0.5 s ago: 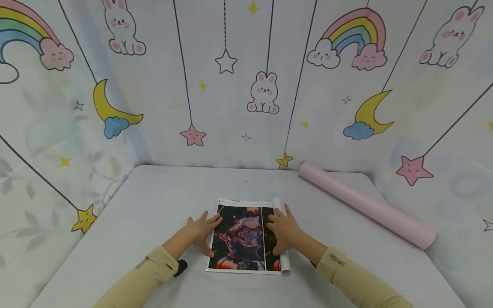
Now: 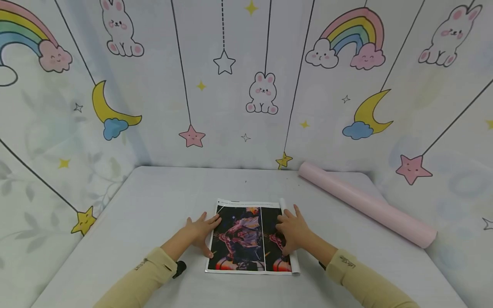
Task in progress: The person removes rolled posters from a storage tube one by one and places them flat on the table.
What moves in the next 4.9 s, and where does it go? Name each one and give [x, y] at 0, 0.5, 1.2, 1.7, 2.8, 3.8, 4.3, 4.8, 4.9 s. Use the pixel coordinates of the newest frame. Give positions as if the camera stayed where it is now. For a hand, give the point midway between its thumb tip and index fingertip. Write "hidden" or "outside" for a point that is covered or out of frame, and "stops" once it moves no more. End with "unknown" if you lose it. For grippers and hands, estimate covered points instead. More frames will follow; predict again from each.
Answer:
dark photo poster with white border: [253, 237] [257, 237] [256, 236] [257, 236] [257, 235] [263, 219] [258, 230] stops
right hand: [283, 244] [300, 241] [303, 244] [302, 244] [301, 247] [286, 260] [270, 276] [277, 234] [277, 229]

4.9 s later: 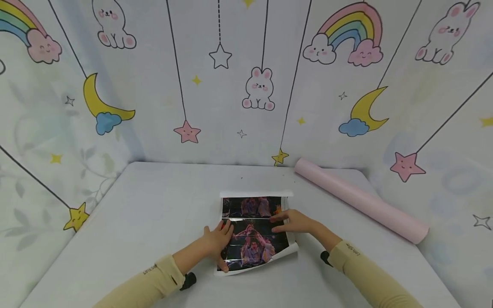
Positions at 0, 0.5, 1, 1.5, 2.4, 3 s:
left hand: [232, 250] [231, 259] [232, 262] unknown
right hand: [273, 226] [275, 213] [280, 209] [279, 210] unknown

